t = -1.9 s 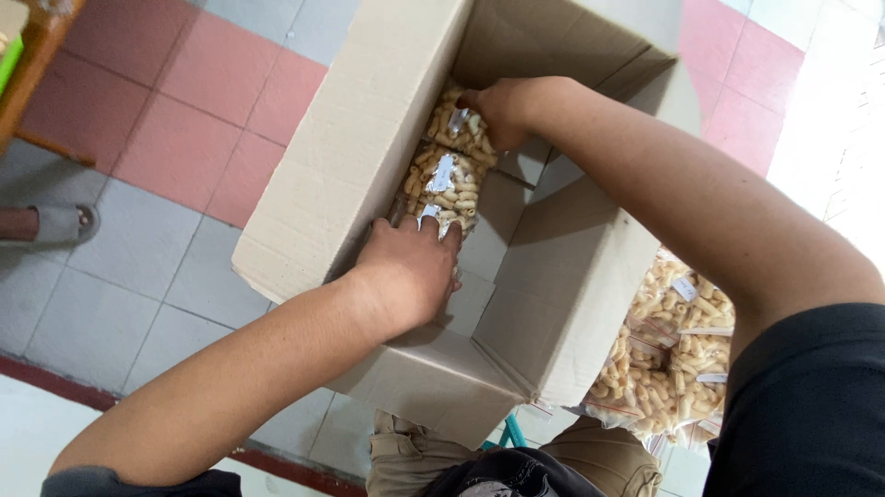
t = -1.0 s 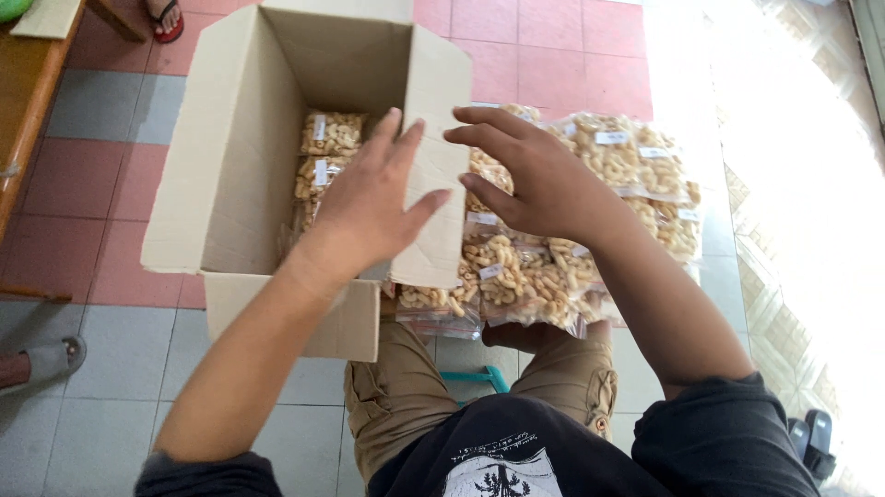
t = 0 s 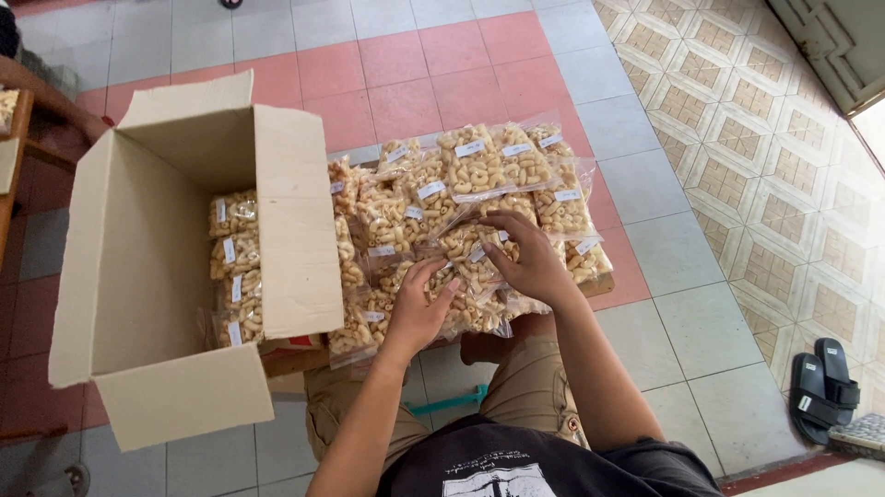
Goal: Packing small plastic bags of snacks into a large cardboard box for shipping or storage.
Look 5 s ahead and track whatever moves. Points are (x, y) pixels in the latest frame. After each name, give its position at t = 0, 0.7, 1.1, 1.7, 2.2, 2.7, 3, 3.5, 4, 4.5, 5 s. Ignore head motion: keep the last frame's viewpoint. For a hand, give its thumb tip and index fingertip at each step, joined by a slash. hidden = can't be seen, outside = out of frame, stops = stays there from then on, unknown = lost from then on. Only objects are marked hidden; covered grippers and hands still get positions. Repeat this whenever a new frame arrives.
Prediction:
clear labeled bag of snacks: (512, 217) (512, 217) (512, 217) (506, 224) (506, 238) (460, 261) (456, 311) (451, 326) (441, 315) stops
left hand: (452, 277)/(444, 260) (383, 286)/(390, 271) (398, 312)/(404, 302) (452, 298)/(452, 281) (490, 280)/(484, 279) (425, 284)/(416, 281) (412, 299)/(410, 297) (425, 324)/(424, 312) (412, 323)/(398, 286) (389, 306)/(382, 301) (426, 334)/(404, 300)
right hand: (485, 246)/(481, 222) (445, 258)/(443, 237) (395, 271)/(395, 248) (476, 257)/(482, 237) (512, 263)/(531, 239) (460, 299)/(493, 275) (461, 321)/(467, 286) (460, 342)/(457, 304) (456, 303)/(454, 305) (457, 299)/(459, 299) (460, 290)/(487, 253)

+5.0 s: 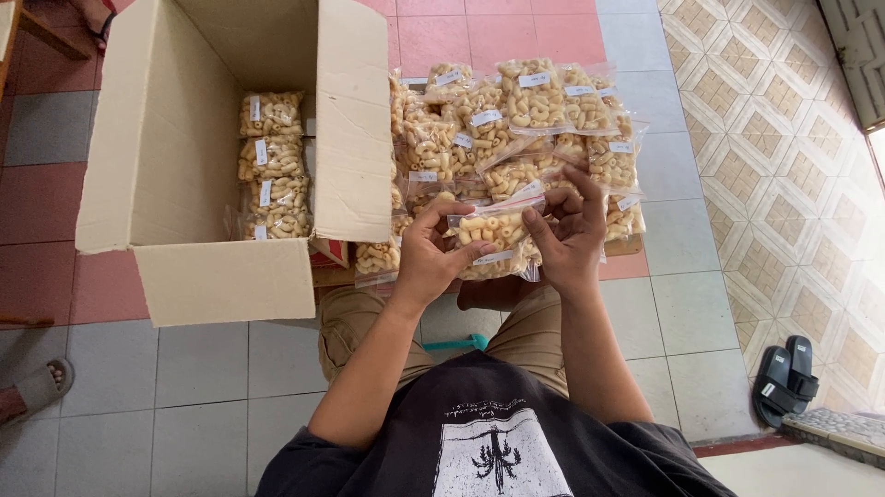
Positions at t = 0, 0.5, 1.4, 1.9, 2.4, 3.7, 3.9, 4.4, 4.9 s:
left hand: (493, 248)/(472, 212) (481, 238)/(461, 212) (492, 247)/(469, 195) (493, 253)/(464, 190) (476, 237)/(452, 185) (472, 224)/(469, 204) (480, 234)/(469, 198) (474, 219)/(477, 214) (470, 218)/(429, 183)
right hand: (533, 209)/(570, 174) (500, 271)/(515, 210) (513, 244)/(534, 191) (501, 256)/(517, 198) (496, 254)/(507, 192) (497, 230)/(503, 203) (507, 218)/(508, 216) (517, 209)/(513, 209) (521, 212)/(555, 181)

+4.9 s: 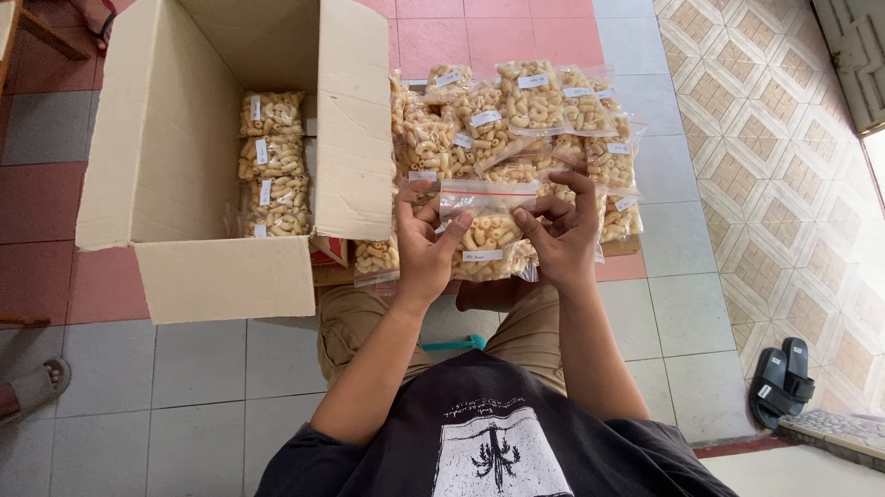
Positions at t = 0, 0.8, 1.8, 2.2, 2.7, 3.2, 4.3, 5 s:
clear labeled bag of snacks: (487, 239) (489, 242) (367, 189) (226, 67) (279, 76) (313, 106) (312, 116) (305, 106)
left hand: (471, 215)/(431, 180) (471, 217)/(458, 203) (357, 205)/(292, 118) (206, 63)/(161, 17) (266, 59)/(258, 57) (311, 91)/(293, 89) (292, 123)/(300, 113) (307, 131)/(302, 109)
right hand: (522, 210)/(555, 178) (502, 241)/(520, 208) (379, 183)/(397, 118) (241, 46)/outside (270, 52)/outside (312, 78)/(295, 51) (312, 79)/(309, 96) (280, 74)/(294, 73)

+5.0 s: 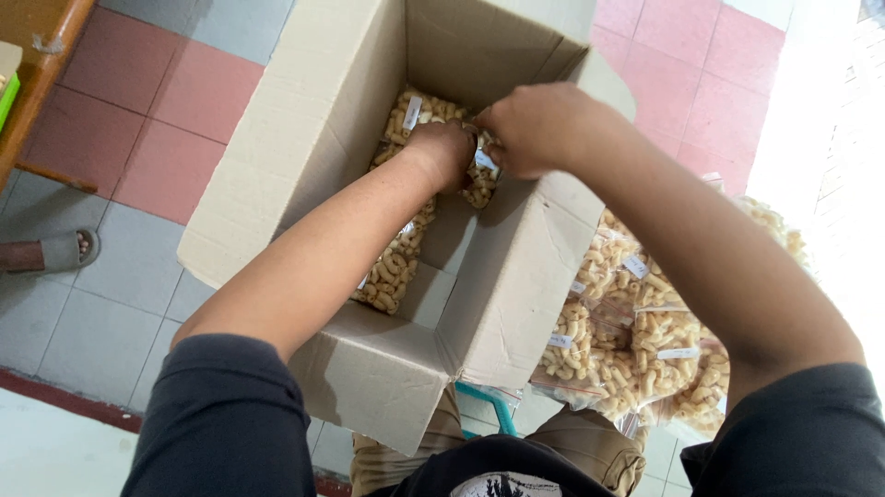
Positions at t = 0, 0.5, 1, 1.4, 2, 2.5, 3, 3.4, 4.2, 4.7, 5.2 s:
clear labeled bag of snacks: (483, 168) (491, 173) (483, 262) stops
clear labeled bag of snacks: (735, 418) (735, 418) (735, 418) (735, 418) (735, 418) (735, 418) (735, 418) (737, 420) (701, 420) (665, 447) outside
large open cardboard box: (412, 200) (412, 200) (439, 246) (399, 272) (382, 263) (383, 254) stops
left hand: (462, 183)/(464, 149) (489, 197)/(471, 172) (585, 385)/(550, 267) (510, 430)/(508, 347) (480, 462)/(491, 370) outside/(667, 471) (690, 453)/(693, 406) (681, 443)/(686, 406) (693, 464)/(706, 433) (702, 480)/(696, 470) outside
right hand: (491, 150)/(501, 146) (491, 153)/(492, 123) (611, 346)/(638, 280) (501, 464)/(510, 386) outside/(490, 425) (586, 476)/(595, 426) (749, 452)/(786, 440) (687, 468)/(753, 422) outside/(759, 484) (717, 482)/(721, 458) outside

